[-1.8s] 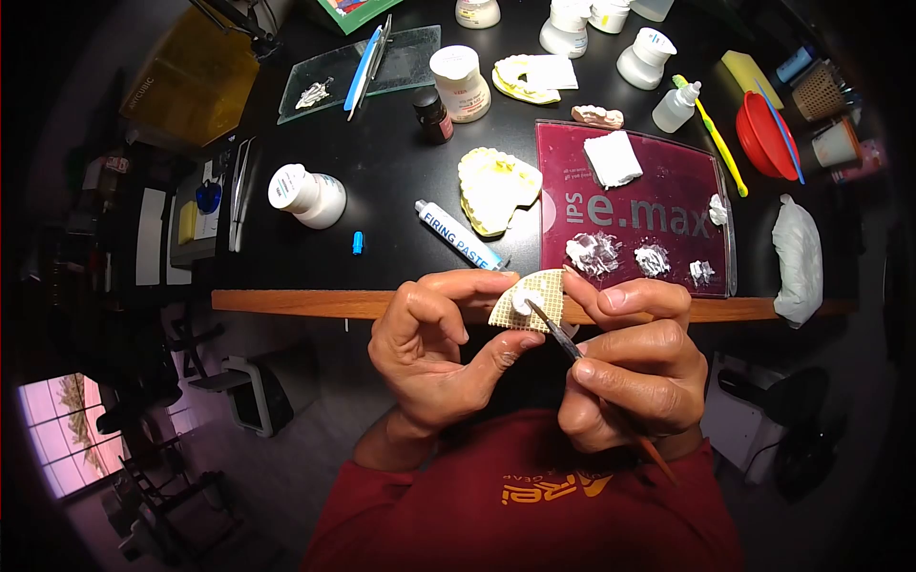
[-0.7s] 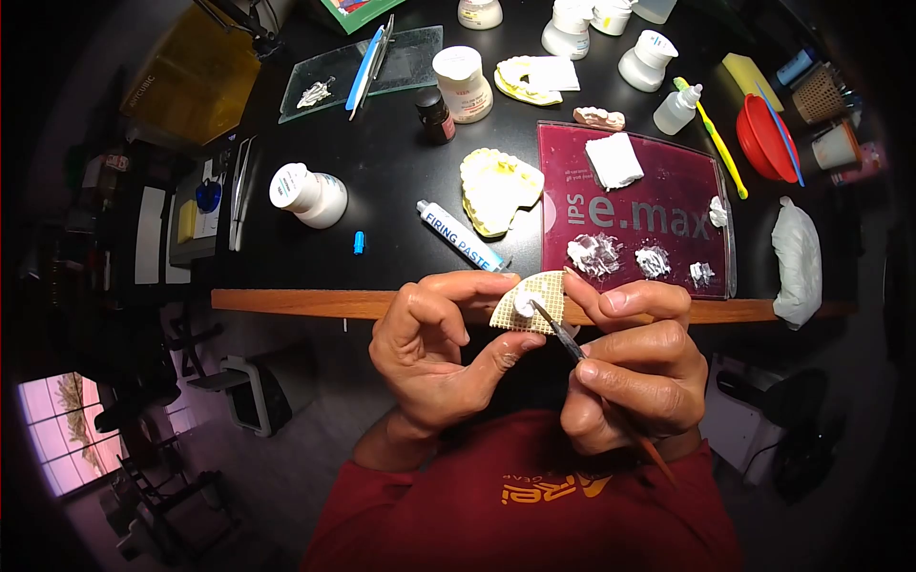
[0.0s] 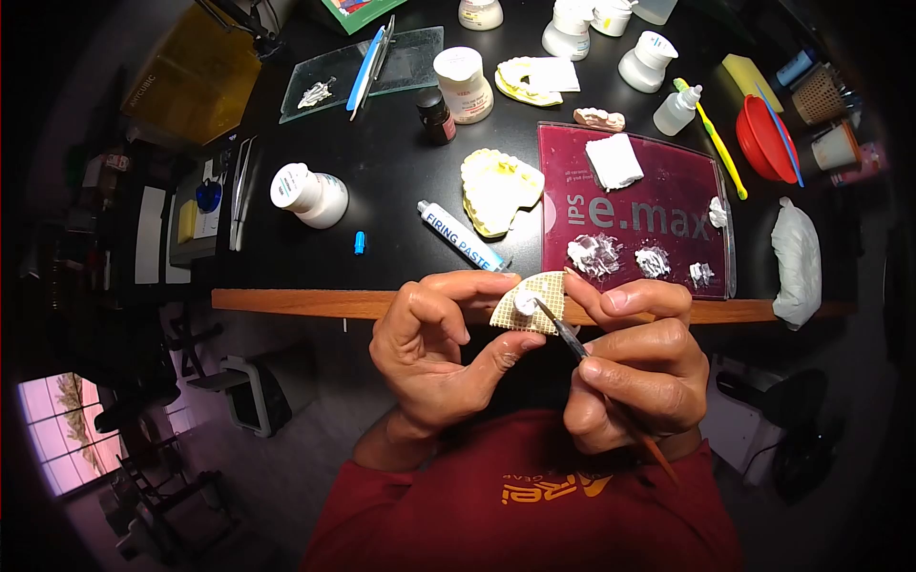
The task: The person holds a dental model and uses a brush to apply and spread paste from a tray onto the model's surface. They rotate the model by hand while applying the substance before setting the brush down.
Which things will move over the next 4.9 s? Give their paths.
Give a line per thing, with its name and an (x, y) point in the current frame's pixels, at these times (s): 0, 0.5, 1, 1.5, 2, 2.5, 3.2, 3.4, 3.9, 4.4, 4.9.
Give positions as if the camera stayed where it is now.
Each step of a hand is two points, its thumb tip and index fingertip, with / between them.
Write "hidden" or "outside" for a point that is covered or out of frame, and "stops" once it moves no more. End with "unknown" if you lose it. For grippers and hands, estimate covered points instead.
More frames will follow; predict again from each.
cream honeycomb firing tray with white dental crown: (532, 305) (534, 302) (535, 297) (534, 294) (528, 295) (521, 311) (527, 332) (523, 331) (533, 332) (542, 329) (543, 331)
fine brush with orange wooden handle: (605, 390) (777, 294) (817, 285) (840, 196) (837, 352) (786, 298) (744, 334) (724, 338) (740, 329) (772, 339) (769, 334)
left hand: (537, 342)/(459, 328) (532, 332)/(460, 319) (532, 329)/(460, 315) (534, 328)/(463, 320) (530, 331)/(461, 319) (516, 341)/(453, 324) (524, 362)/(465, 351) (522, 360)/(464, 348) (531, 359)/(479, 344) (543, 360)/(480, 339) (545, 362)/(477, 337)
right hand: (570, 375)/(584, 368) (753, 257)/(766, 244) (800, 243)/(810, 238) (813, 172)/(814, 177) (829, 316)/(827, 316) (776, 260)/(781, 253) (725, 287)/(735, 282) (706, 295)/(715, 285) (714, 293)/(726, 284) (741, 313)/(744, 302) (737, 314)/(738, 300)

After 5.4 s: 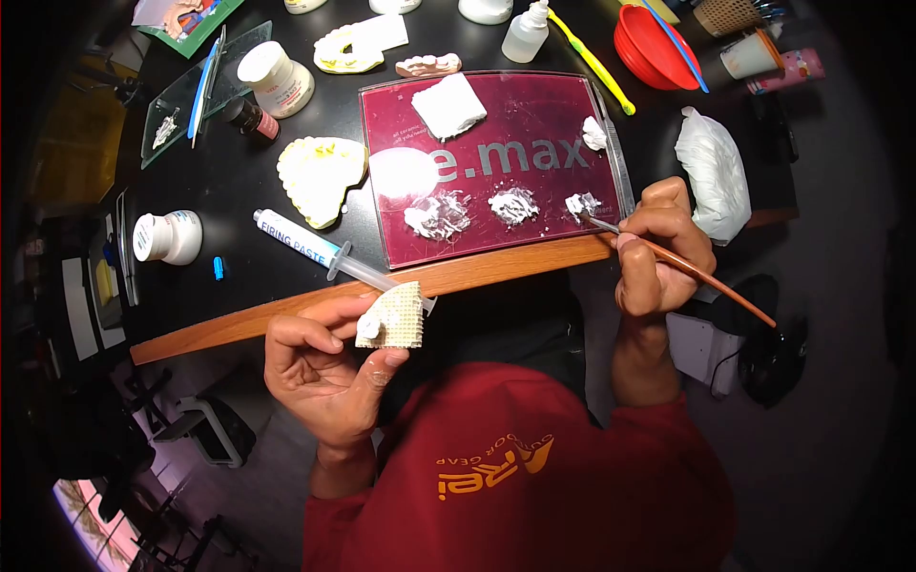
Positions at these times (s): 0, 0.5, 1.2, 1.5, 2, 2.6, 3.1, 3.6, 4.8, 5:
cream honeycomb firing tray with white dental crown: (394, 317) (397, 320) (400, 337) (399, 339) (401, 340) (399, 343) (400, 342) (399, 341) (387, 330) (386, 329)
fine brush with orange wooden handle: (680, 263) (680, 265) (518, 386) (507, 396) (512, 399) (510, 402) (513, 398) (512, 400) (495, 415) (492, 416)
left hand: (401, 350)/(328, 341) (405, 353)/(332, 341) (404, 365)/(341, 340) (407, 365)/(344, 341) (410, 367)/(340, 344) (407, 368)/(339, 344) (410, 372)/(338, 345) (408, 371)/(340, 347) (404, 359)/(332, 352) (402, 360)/(330, 352)
right hand: (630, 238)/(632, 229) (637, 248)/(636, 229) (473, 373)/(466, 359) (458, 380)/(454, 368) (461, 376)/(454, 372) (459, 373)/(445, 377) (466, 368)/(449, 372) (471, 373)/(451, 378) (451, 380)/(432, 390) (451, 380)/(433, 390)

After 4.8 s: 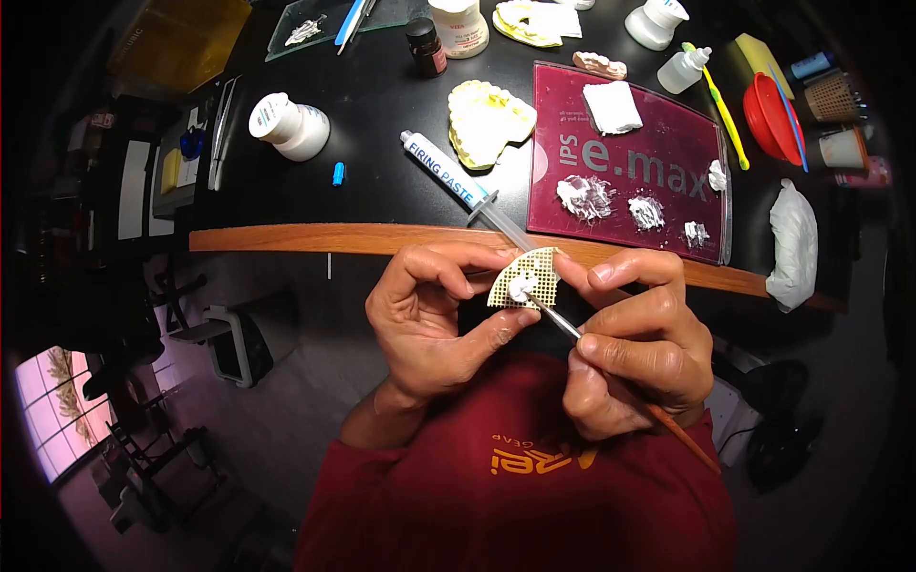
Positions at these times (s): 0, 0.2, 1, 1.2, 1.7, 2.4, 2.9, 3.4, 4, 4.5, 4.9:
fine brush with orange wooden handle: (624, 382) (622, 382) (624, 382) (624, 382) (622, 382) (620, 383) (623, 383) (629, 375) (648, 343) stops
right hand: (583, 343)/(584, 342) (584, 343)/(585, 342) (583, 345)/(584, 344) (582, 344)/(585, 345) (580, 344)/(582, 344) (577, 343)/(579, 345) (581, 345)/(582, 345) (584, 340)/(591, 337) (606, 320)/(603, 312) stops

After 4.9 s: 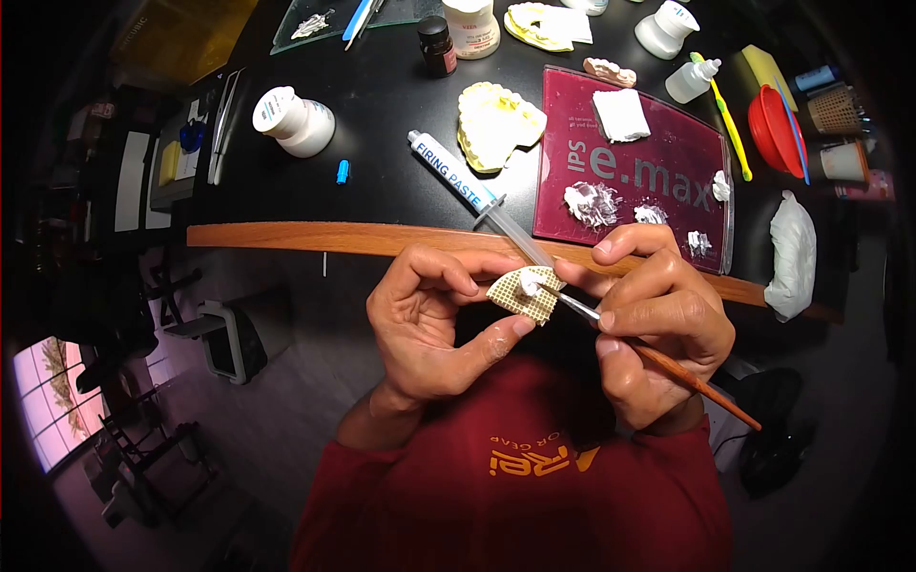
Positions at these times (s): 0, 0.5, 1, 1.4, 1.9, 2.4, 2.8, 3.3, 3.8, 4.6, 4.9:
fine brush with orange wooden handle: (651, 355) (651, 358) (652, 360) (651, 361) (642, 373) (628, 388) (628, 386) (629, 386) (634, 385) (630, 386) (643, 381)
right hand: (612, 328)/(605, 324) (613, 332)/(605, 327) (610, 335)/(608, 328) (614, 335)/(605, 332) (606, 347)/(605, 341) (585, 352)/(590, 348) (585, 350)/(590, 347) (587, 353)/(591, 348) (589, 353)/(595, 343) (588, 352)/(593, 342) (599, 349)/(612, 342)

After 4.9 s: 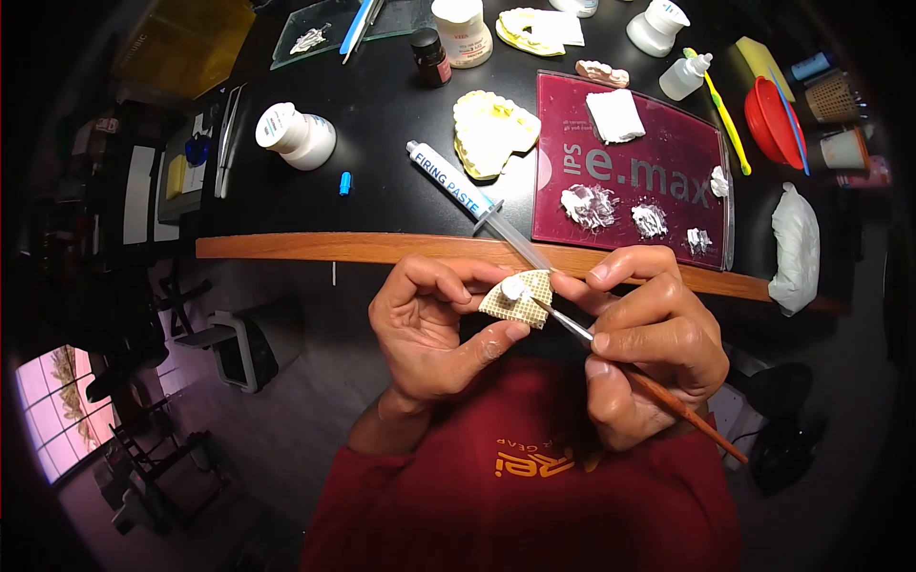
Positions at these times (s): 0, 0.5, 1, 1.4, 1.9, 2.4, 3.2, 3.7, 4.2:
cream honeycomb firing tray with white dental crown: (520, 299) (526, 329) (541, 368) (535, 365) (535, 362) (532, 361) (528, 349) stops
fine brush with orange wooden handle: (640, 379) (693, 328) (702, 310) (686, 271) (685, 274) (683, 275) (676, 368) (664, 381) (661, 382)
left hand: (517, 329)/(459, 296) (504, 355)/(487, 289) (508, 386)/(559, 303) (507, 378)/(555, 304) (506, 376)/(551, 302) (501, 375)/(549, 306) (509, 372)/(528, 289) stops
right hand: (596, 349)/(606, 341) (649, 322)/(658, 301) (644, 339)/(644, 313) (625, 319)/(626, 299) (621, 329)/(623, 315) (611, 327)/(615, 315) (612, 352)/(623, 351) (611, 362)/(610, 361) (607, 363)/(608, 360)

